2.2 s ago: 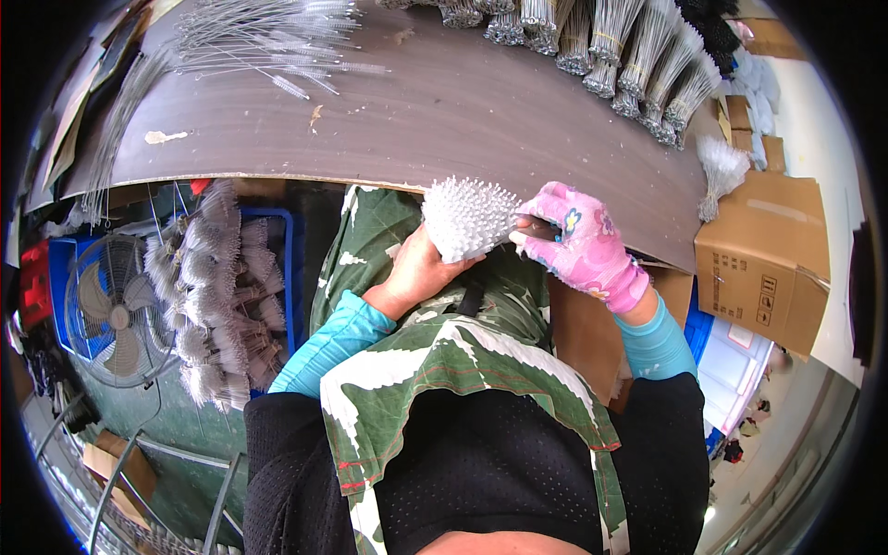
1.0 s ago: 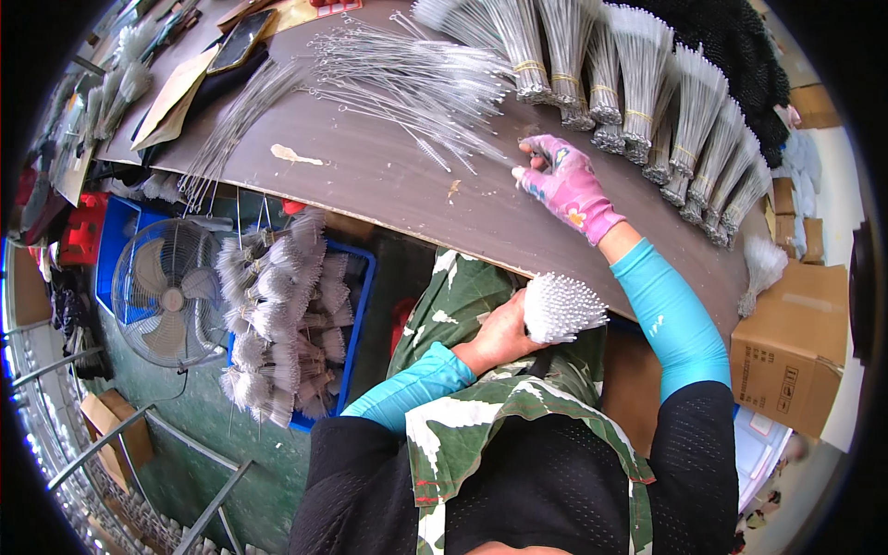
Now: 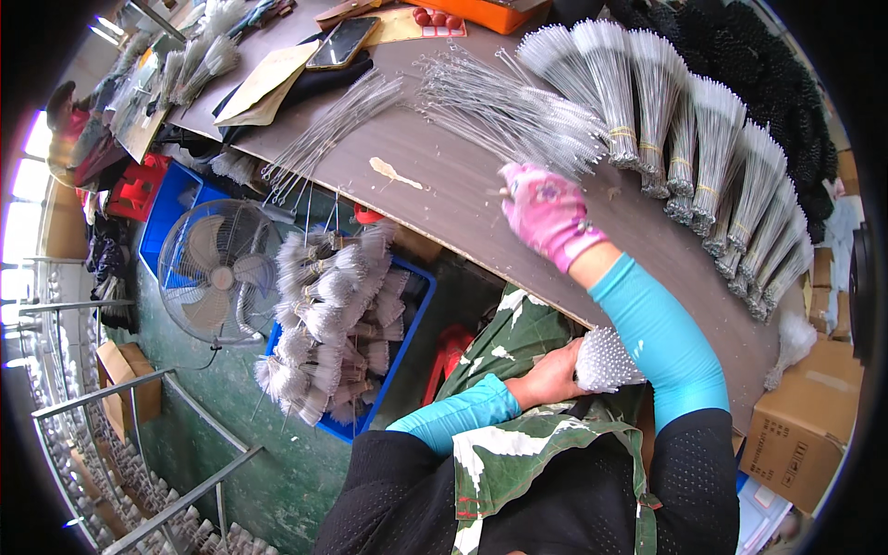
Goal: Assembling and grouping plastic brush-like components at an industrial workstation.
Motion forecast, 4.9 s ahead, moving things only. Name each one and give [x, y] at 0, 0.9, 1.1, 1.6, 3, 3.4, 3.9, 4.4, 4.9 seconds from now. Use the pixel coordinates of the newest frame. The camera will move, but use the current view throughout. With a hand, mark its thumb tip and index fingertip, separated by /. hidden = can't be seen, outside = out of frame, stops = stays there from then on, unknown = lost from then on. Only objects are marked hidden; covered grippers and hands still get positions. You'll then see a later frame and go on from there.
banded bundle of white wire brushes: [604, 362] [582, 347] [591, 356] [592, 363] [596, 344] [622, 337] [650, 363] [645, 367] [641, 365]
blue-handled snips: hidden [646, 367] [648, 378] [645, 379] [666, 382] [701, 365] [715, 367] [717, 367] [709, 363]
left hand: [597, 390]/[603, 336] [582, 370]/[589, 344] [586, 362]/[601, 345] [583, 347]/[597, 334] [587, 364]/[601, 349] [622, 372]/[629, 334] [648, 374]/[651, 351] [647, 390]/[653, 366] [644, 387]/[649, 367]
right hand: [506, 194]/[506, 176] [626, 393]/[632, 341] [615, 387]/[636, 344] [623, 379]/[638, 351] [649, 384]/[666, 358] [679, 362]/[690, 348] [700, 363]/[709, 354] [695, 360]/[704, 356] [682, 357]/[692, 349]

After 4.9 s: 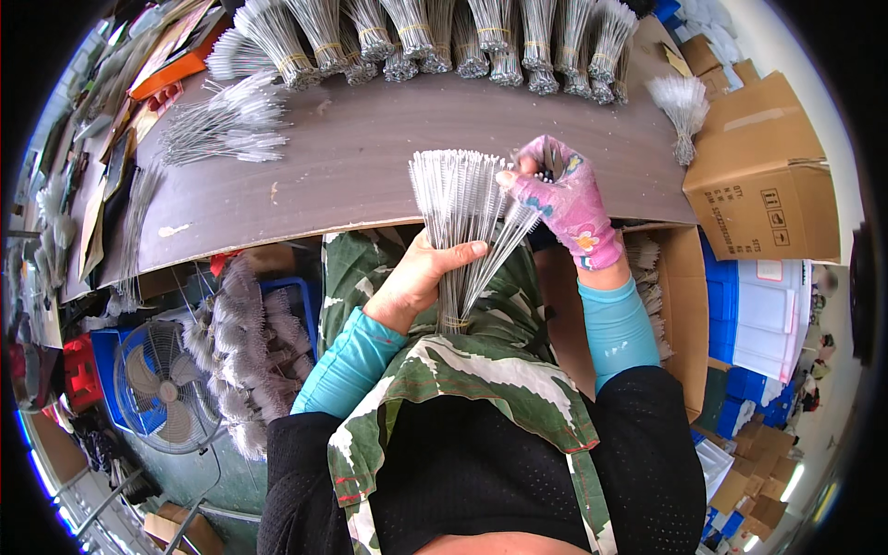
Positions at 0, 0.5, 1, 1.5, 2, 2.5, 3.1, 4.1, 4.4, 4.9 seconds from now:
banded bundle of white wire brushes: [461, 226] [458, 226] [449, 228] [461, 230] [458, 236] [456, 235] [447, 239] [468, 231] [480, 227] [477, 221]
blue-handled snips: [547, 169] [539, 170] [565, 184] [543, 168] [522, 155] [518, 157] [517, 163] [522, 154] [533, 157] [553, 157]
left hand: [483, 245]/[485, 221] [478, 245]/[480, 217] [465, 244]/[469, 225] [485, 247]/[487, 222] [472, 248]/[476, 231] [464, 244]/[472, 230] [452, 249]/[460, 229] [477, 239]/[483, 225] [490, 239]/[495, 225] [488, 232]/[493, 227]
right hand: [503, 186]/[510, 170] [507, 187]/[516, 174] [539, 194]/[541, 178] [462, 124]/[463, 123] [499, 166]/[487, 156] [494, 185]/[483, 169] [492, 197]/[488, 176] [492, 179]/[486, 169] [504, 181]/[508, 176] [522, 159]/[521, 161]

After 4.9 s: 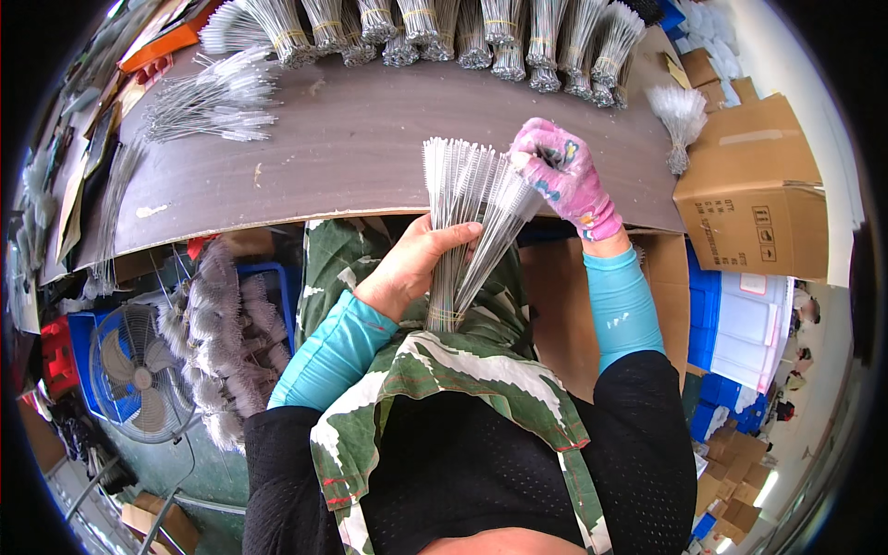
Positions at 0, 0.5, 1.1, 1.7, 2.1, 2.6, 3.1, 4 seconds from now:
banded bundle of white wire brushes: [466, 216] [445, 218] [471, 224] [439, 229] [444, 229] [444, 227] [453, 223] [434, 232]
blue-handled snips: [551, 157] [602, 220] hidden hidden [510, 163] [510, 167] [507, 159] [502, 145]
single thin wire brush: hidden [547, 118] [515, 92] [496, 100] stops
left hand: [477, 229]/[481, 223] [442, 230]/[452, 219] [478, 243]/[480, 233] [435, 230]/[450, 218] [441, 232]/[456, 221] [444, 232]/[456, 222] [460, 242]/[468, 223] [421, 227]/[441, 222]
right hand: [518, 157]/[517, 158] [603, 163]/[597, 169] [525, 113]/[514, 111] [491, 173]/[468, 149] [482, 183]/[490, 171] [490, 188]/[469, 141] [484, 108]/[475, 118] [479, 180]/[468, 160]

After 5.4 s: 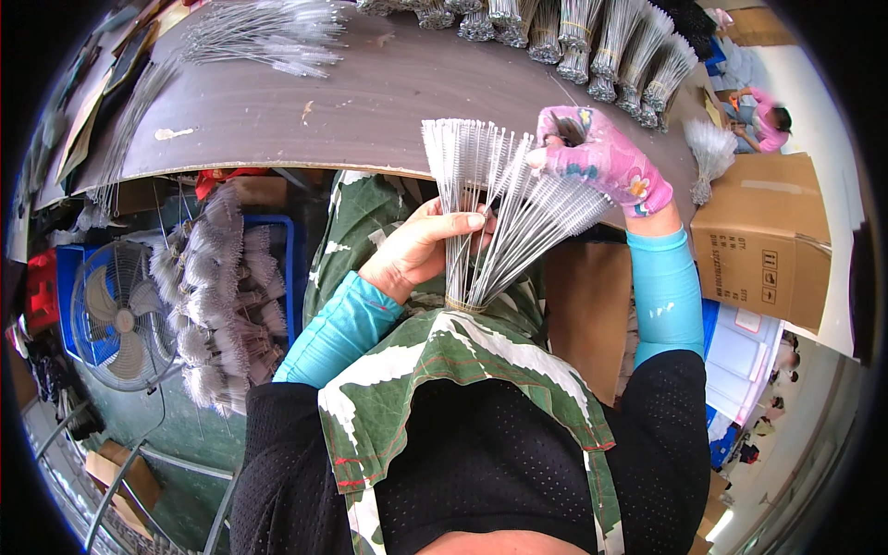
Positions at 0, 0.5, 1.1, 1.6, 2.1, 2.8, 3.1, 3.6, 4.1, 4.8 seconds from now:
banded bundle of white wire brushes: [486, 205] [479, 217] [484, 210] [490, 206] [508, 217] [502, 210] [488, 210] [493, 212] [499, 212] [501, 213]
blue-handled snips: [568, 133] [588, 148] [550, 115] [559, 117] hidden hidden hidden hidden hidden hidden
left hand: [474, 218]/[484, 205] [471, 225]/[471, 211] [471, 217]/[483, 206] [488, 223]/[496, 202] [500, 237]/[499, 207] [476, 207]/[486, 201] [467, 210]/[479, 199] [485, 225]/[490, 208] [480, 224]/[493, 201] [480, 219]/[491, 204]
right hand: [535, 163]/[543, 152] [573, 174]/[555, 148] [526, 138]/[492, 103] [528, 151]/[498, 116] [518, 156]/[510, 133] [546, 173]/[525, 130] [552, 179]/[546, 155] [542, 167]/[521, 132] [533, 145]/[511, 137] [528, 162]/[513, 154]

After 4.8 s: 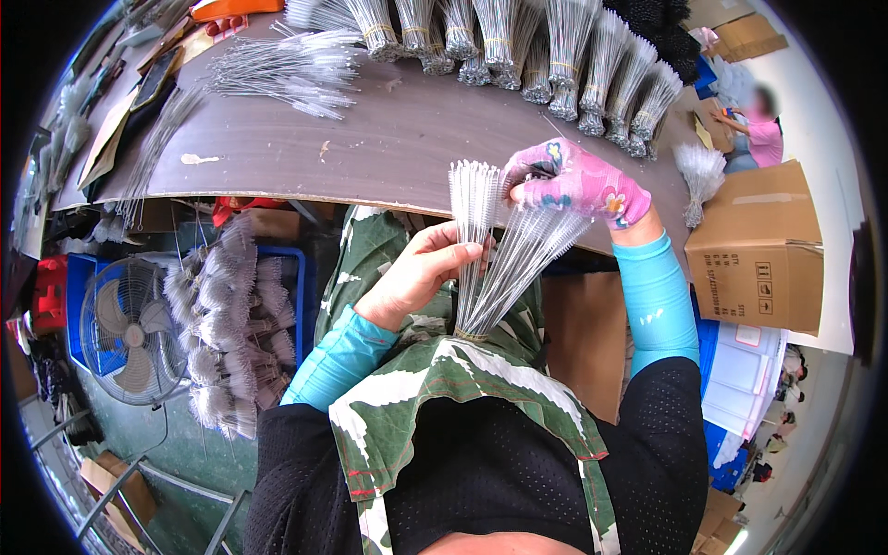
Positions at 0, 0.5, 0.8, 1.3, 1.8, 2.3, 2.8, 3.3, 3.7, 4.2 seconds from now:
banded bundle of white wire brushes: [497, 246] [512, 255] [522, 247] [501, 258] [500, 251] [498, 255] [510, 272] [410, 55] [260, 32] [102, 171]
left hand: [478, 252]/[488, 238] [509, 272]/[508, 243] [501, 252]/[511, 246] [467, 260]/[481, 243] [489, 264]/[487, 242] [472, 260]/[479, 247] [489, 296]/[513, 288] [456, 107]/[474, 113] [288, 109]/[278, 93] [183, 225]/[181, 191]
right hand: [518, 198]/[506, 191] [507, 210]/[493, 194] [519, 203]/[506, 184] [487, 217]/[473, 176] [505, 226]/[483, 176] [498, 205]/[473, 166] [525, 253]/[494, 222] [579, 116]/[583, 72] [316, 92]/[314, 80] [211, 120]/[198, 112]

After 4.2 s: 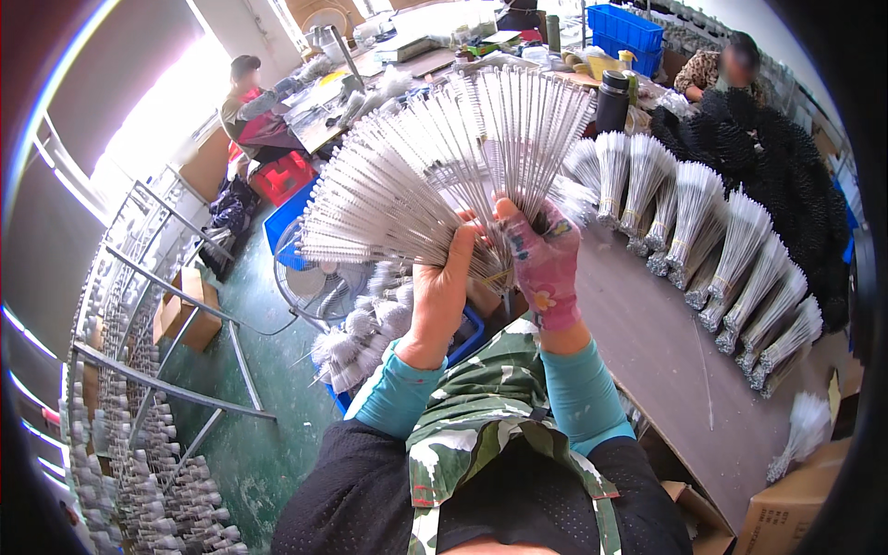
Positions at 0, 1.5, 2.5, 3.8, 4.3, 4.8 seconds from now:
banded bundle of white wire brushes: [451, 180] [399, 195] [403, 192] [410, 202] [401, 205] [390, 206]
blue-handled snips: hidden hidden hidden [476, 270] [485, 265] [481, 300]
left hand: [466, 231]/[471, 218] [435, 234]/[432, 222] [433, 232]/[438, 218] [433, 239]/[441, 236] [428, 239]/[432, 242] [412, 240]/[413, 225]
right hand: [505, 204]/[500, 196] [443, 217]/[445, 210] [443, 216]/[446, 208] [451, 214]/[450, 215] [479, 205]/[444, 245] [477, 264]/[453, 250]

